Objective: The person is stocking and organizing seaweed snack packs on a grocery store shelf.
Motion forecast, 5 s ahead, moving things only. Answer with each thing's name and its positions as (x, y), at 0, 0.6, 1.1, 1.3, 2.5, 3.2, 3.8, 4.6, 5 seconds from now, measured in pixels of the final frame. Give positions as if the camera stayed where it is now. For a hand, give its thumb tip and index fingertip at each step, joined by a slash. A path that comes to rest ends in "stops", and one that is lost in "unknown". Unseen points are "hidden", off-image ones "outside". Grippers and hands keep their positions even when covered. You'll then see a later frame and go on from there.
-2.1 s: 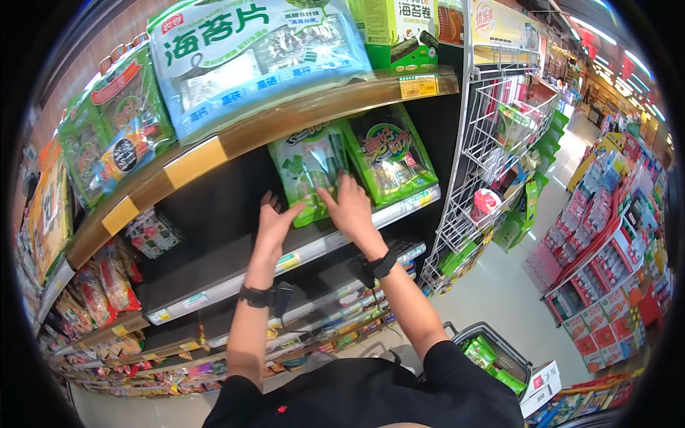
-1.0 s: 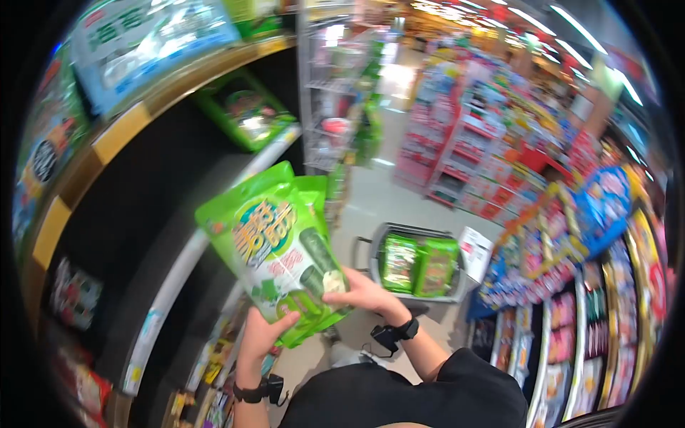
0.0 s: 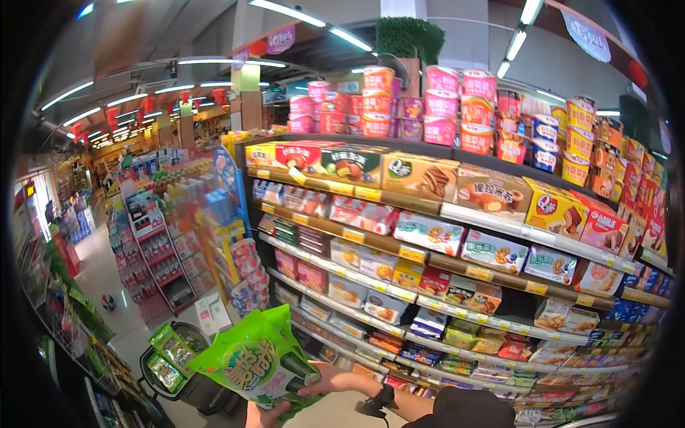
green seaweed roll bags: (255, 364) (401, 409) outside outside outside outside (255, 408) (207, 346) (185, 333)
left hand: (287, 405)/(275, 384) outside outside outside outside outside outside (194, 355)/(193, 358) (185, 337)/(185, 343)
right hand: (301, 395)/(290, 370) outside outside unknown

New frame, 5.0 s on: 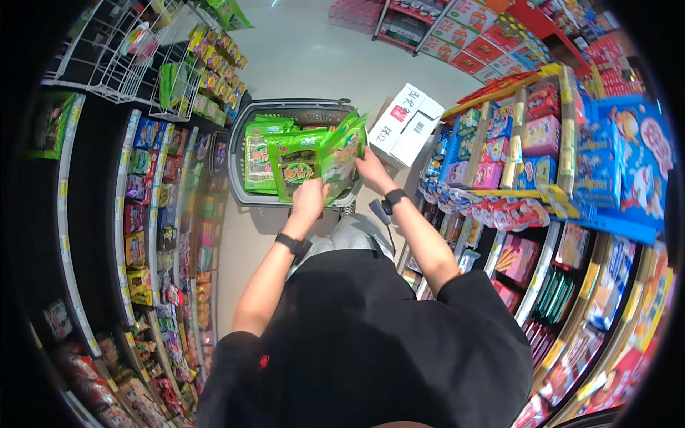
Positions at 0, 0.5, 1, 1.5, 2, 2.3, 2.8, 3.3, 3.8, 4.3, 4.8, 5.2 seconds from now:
green Sweet Hour seaweed sheet pack: (49, 124) (49, 124) (49, 124) (49, 124) (49, 124) (49, 124) (39, 132) (47, 222) (139, 283) (192, 267) (232, 176) (243, 161)
left hand: (329, 186)/(319, 190) (312, 209)/(303, 207) (264, 305)/(259, 303) (169, 315)/(164, 306) (50, 222)/(43, 214) (43, 160)/(47, 158) (34, 158)/(37, 155) (50, 261)/(48, 244) (132, 300)/(138, 289) (182, 286)/(183, 267) (215, 196)/(213, 181) (232, 192)/(227, 180)
right hand: (354, 159)/(357, 145) (337, 188)/(353, 157) (308, 213)/(315, 200) (189, 255)/(187, 234) (59, 164)/(56, 142) (56, 167)/(54, 144) (51, 183)/(44, 158) (59, 231)/(54, 194) (162, 310)/(169, 279) (218, 293)/(224, 270) (254, 198)/(268, 182) (270, 221)/(274, 214)

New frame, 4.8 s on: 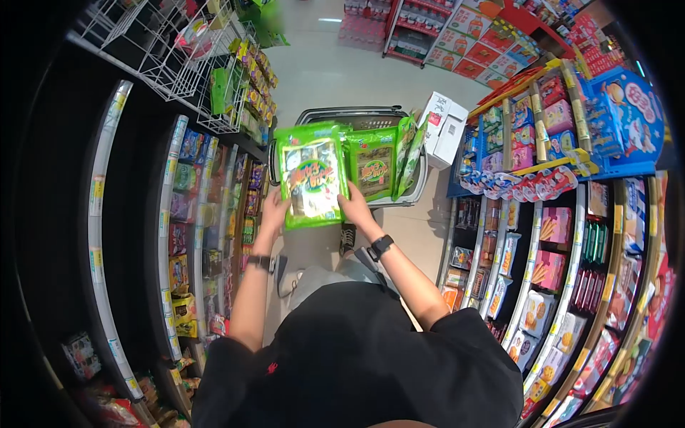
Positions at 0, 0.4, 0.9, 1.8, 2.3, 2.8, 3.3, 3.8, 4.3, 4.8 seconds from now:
green Sweet Hour seaweed sheet pack: (312, 175) (318, 164) (324, 146) stops
clear Korean seaweed multipack: (81, 355) (81, 355) (81, 355) (81, 355) (81, 355) (76, 351) (147, 384) (208, 412) (245, 401) (270, 372)
left hand: (291, 199)/(285, 185) (305, 196)/(295, 186) (272, 298)/(265, 294) (234, 385)/(228, 383) (106, 389)/(101, 387) (97, 395)/(92, 391) (166, 422)/(154, 405) outside/(208, 423) outside/(236, 418) (278, 412)/(264, 397)
right hand: (338, 196)/(348, 180) (351, 220)/(350, 215) (362, 226)/(362, 226) (212, 313)/(213, 307) (79, 355)/(68, 337) (66, 356)/(64, 346) (140, 381)/(138, 368) (210, 420)/(200, 406) (260, 411)/(241, 391) (329, 391)/(304, 382)

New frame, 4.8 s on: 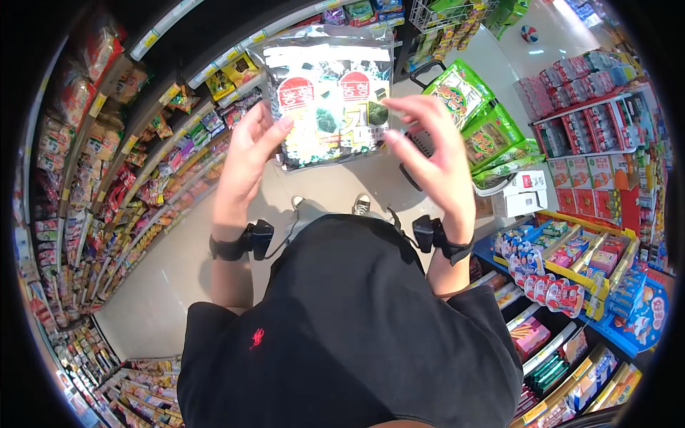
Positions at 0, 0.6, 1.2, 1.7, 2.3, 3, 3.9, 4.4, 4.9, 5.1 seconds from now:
clear Korean seaweed multipack: (327, 98) (397, 73) (429, 105) (459, 103) (436, 120) (425, 111) (433, 123) (427, 117) (406, 94) (378, 81)
left hand: (290, 117)/(293, 103) (357, 133)/(356, 88) (398, 127)/(397, 103) (440, 204)/(457, 147) (392, 145)/(389, 110) (370, 126)/(374, 103) (399, 144)/(397, 121) (387, 125)/(391, 119) (360, 111)/(356, 94) (337, 115)/(331, 95)
right hand: (388, 142)/(391, 103) (446, 134)/(447, 100) (481, 154)/(466, 132) (456, 181)/(470, 122) (494, 156)/(464, 125) (475, 148)/(459, 128) (460, 156)/(463, 131) (471, 150)/(459, 132) (453, 133)/(448, 114) (423, 114)/(425, 92)

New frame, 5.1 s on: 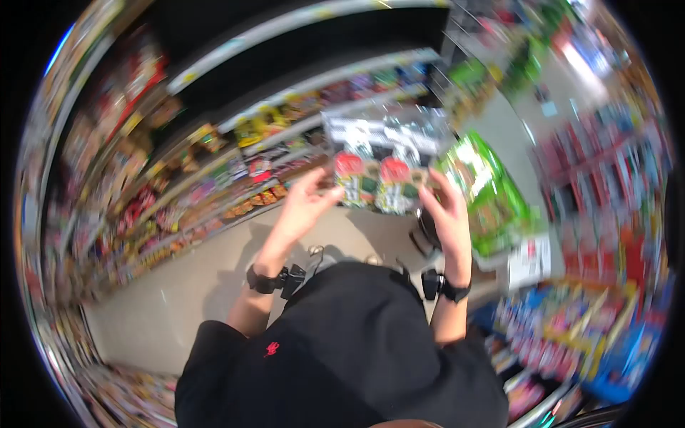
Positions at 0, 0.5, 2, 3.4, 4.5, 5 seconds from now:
green Sweet Hour seaweed sheet pack: (471, 171) (471, 171) (471, 171) (461, 173) (454, 162) (429, 102)
green Sweet Hour seaweed sheet pack: hidden hidden hidden hidden (443, 148) (377, 82)
clear Korean seaweed multipack: (383, 160) (224, 92) (188, 32) stops
left hand: (342, 191)/(340, 171) (207, 122)/(197, 112) (328, 139)/(334, 135) (444, 172)/(439, 170) (437, 171)/(422, 153) (371, 104)/(364, 92)
right hand: (419, 195)/(424, 173) (251, 83)/(237, 57) (416, 208)/(417, 211) (486, 219)/(488, 222) (469, 191)/(466, 177) (459, 122)/(458, 120)

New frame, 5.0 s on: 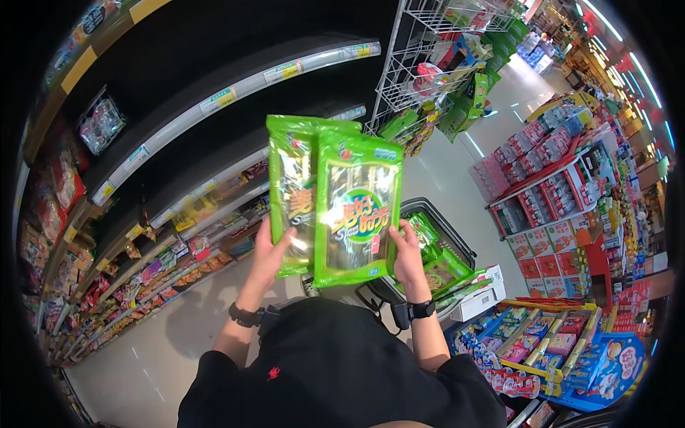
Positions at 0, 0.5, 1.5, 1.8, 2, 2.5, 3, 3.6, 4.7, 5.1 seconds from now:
green Sweet Hour seaweed sheet pack: (358, 211) (381, 167) (311, 164) (299, 171) (303, 173) (272, 153) (266, 76) (315, 3) stops
green Sweet Hour seaweed sheet pack: (298, 197) (272, 175) (257, 175) (297, 176) (303, 179) (273, 161) (263, 82) (314, 3) stops
left hand: (293, 230)/(284, 210) (237, 201)/(245, 192) (250, 199)/(255, 188) (259, 201)/(266, 189) (256, 199)/(270, 192) (259, 200)/(255, 176) (230, 104)/(240, 101) (305, 14)/(299, 9) (315, 15)/(289, 3) (343, 36)/(345, 31)
right hand: (393, 227)/(391, 222) (412, 193)/(406, 190) (354, 182)/(348, 179) (342, 185)/(340, 176) (343, 190)/(342, 180) (323, 167)/(326, 156) (316, 79)/(315, 72) outside (320, 21)/outside (328, 24)/outside

